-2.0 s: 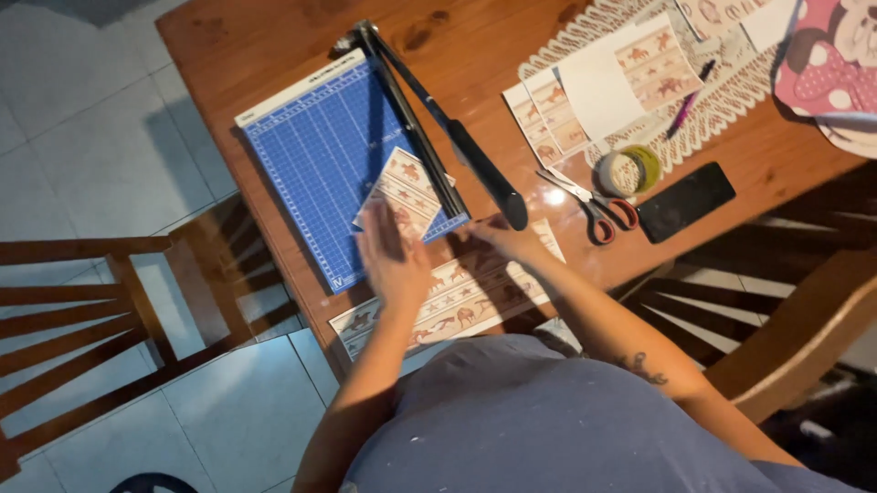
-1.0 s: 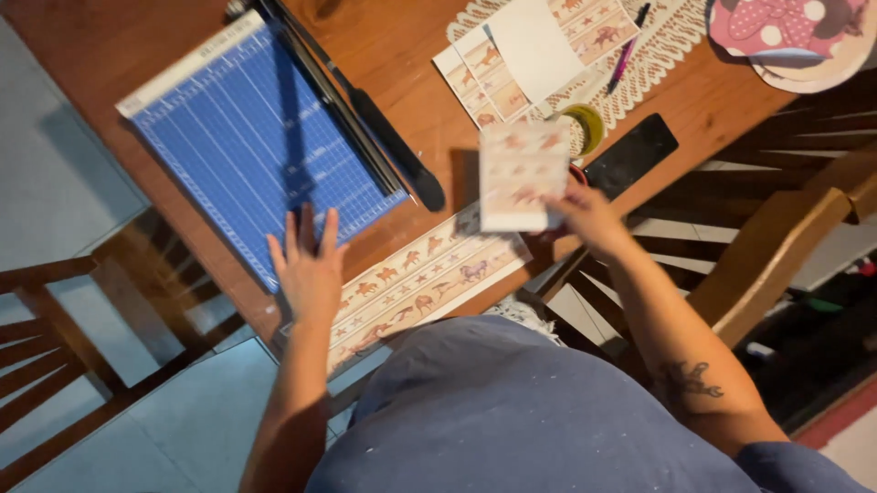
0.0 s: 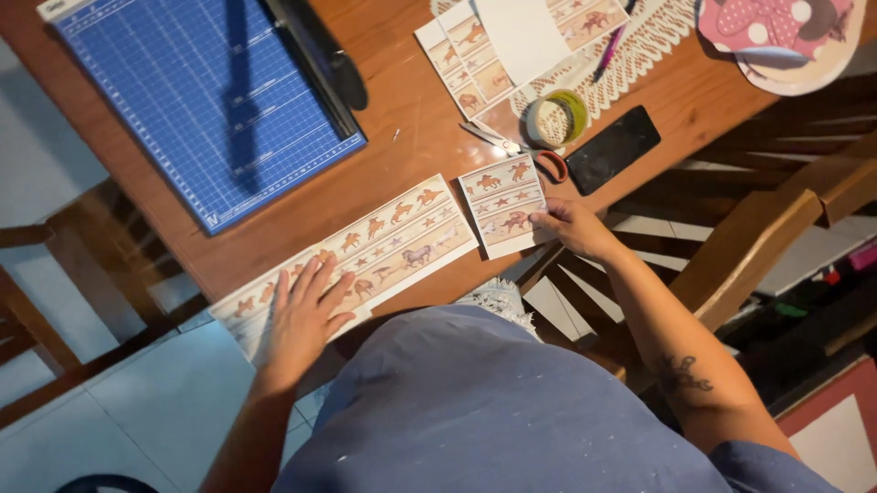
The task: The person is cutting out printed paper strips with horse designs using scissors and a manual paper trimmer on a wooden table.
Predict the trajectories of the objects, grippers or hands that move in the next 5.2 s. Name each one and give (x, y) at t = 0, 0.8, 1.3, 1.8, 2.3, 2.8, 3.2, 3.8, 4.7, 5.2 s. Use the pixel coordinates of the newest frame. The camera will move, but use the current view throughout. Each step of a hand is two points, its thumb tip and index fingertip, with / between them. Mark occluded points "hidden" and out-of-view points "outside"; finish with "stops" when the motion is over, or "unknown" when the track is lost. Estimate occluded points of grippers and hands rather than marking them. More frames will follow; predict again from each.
small horse-print paper piece: (506, 205) (474, 214) (465, 221) (459, 221) stops
long horse-print paper strip: (349, 270) (318, 282) stops
left hand: (355, 315)/(354, 274) (335, 318)/(328, 276) (372, 318)/(375, 292) stops
right hand: (529, 217)/(530, 221) (501, 224)/(503, 231) (487, 234)/(490, 242) (481, 234)/(490, 242) stops

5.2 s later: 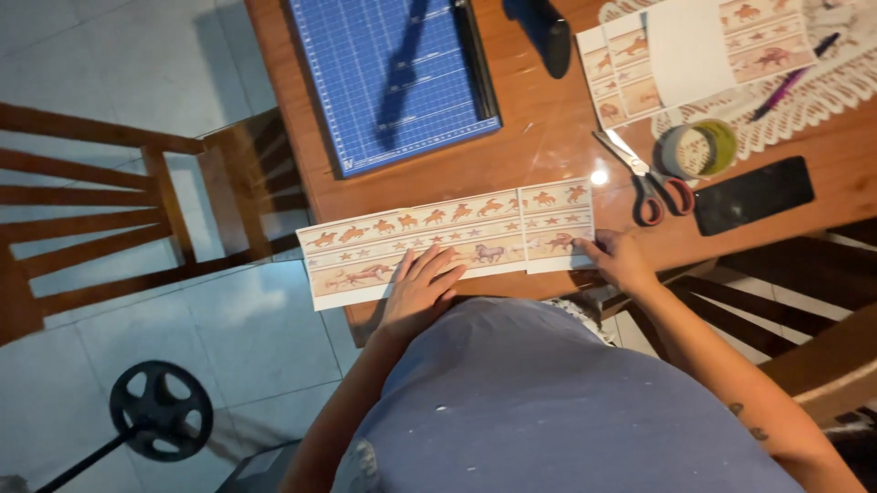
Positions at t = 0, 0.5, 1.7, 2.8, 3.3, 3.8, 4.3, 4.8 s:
small horse-print paper piece: (558, 226) (558, 226) (567, 219) stops
right hand: (578, 244)/(590, 254) (580, 243)/(589, 256) (589, 233)/(589, 237) stops

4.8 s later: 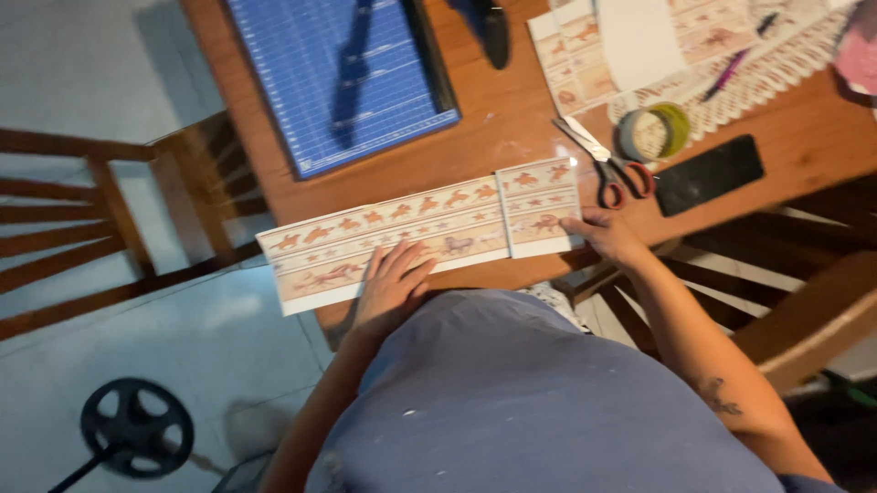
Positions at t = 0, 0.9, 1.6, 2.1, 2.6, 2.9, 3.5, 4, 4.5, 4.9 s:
small horse-print paper piece: (539, 207) (541, 210) (541, 202) (470, 216) (395, 216) (315, 248) (327, 266) (323, 264) stops
long horse-print paper strip: (391, 244) (391, 242) (401, 241) (443, 232) (472, 222) (478, 221) stops
left hand: (430, 284)/(437, 260) (434, 282)/(445, 260) (268, 276)/(267, 268) (310, 263)/(334, 248) (378, 240)/(379, 241) (297, 265)/(298, 266) (312, 280)/(315, 283) (310, 277)/(313, 280) stops
right hand: (561, 224)/(563, 227) (555, 225)/(554, 229) (556, 220)/(556, 221) (496, 226)/(499, 231) (451, 238)/(456, 229) (466, 248)/(459, 217) stops

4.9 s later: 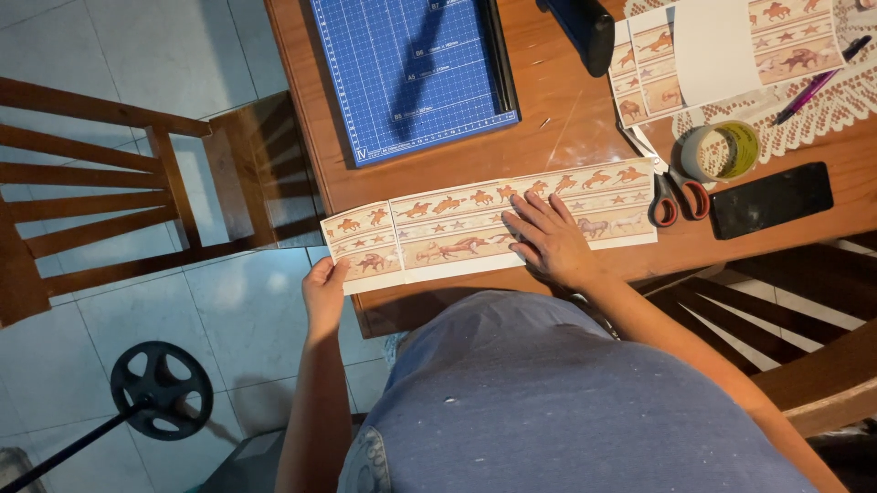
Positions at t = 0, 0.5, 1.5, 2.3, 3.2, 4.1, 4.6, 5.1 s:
small horse-print paper piece: (362, 248) (364, 246) (385, 178) (455, 85) (468, 116) (463, 81) stops
long horse-print paper strip: (523, 219) (523, 219) (530, 219) (494, 214) stops
blue guillotine paper trimmer: (412, 53) (412, 53) (412, 53) (404, 37) (407, 75) stops
left hand: (348, 260)/(350, 261) (349, 258)/(351, 260) (372, 195)/(366, 193) (393, 125)/(345, 121) (480, 143)/(475, 85) (458, 92)/(459, 37) stops
right hand: (509, 248)/(503, 216) (510, 248)/(503, 216) (510, 220)/(512, 186) (497, 125)/(513, 102) (514, 113)/(515, 123) (481, 7)/(490, 17) stops

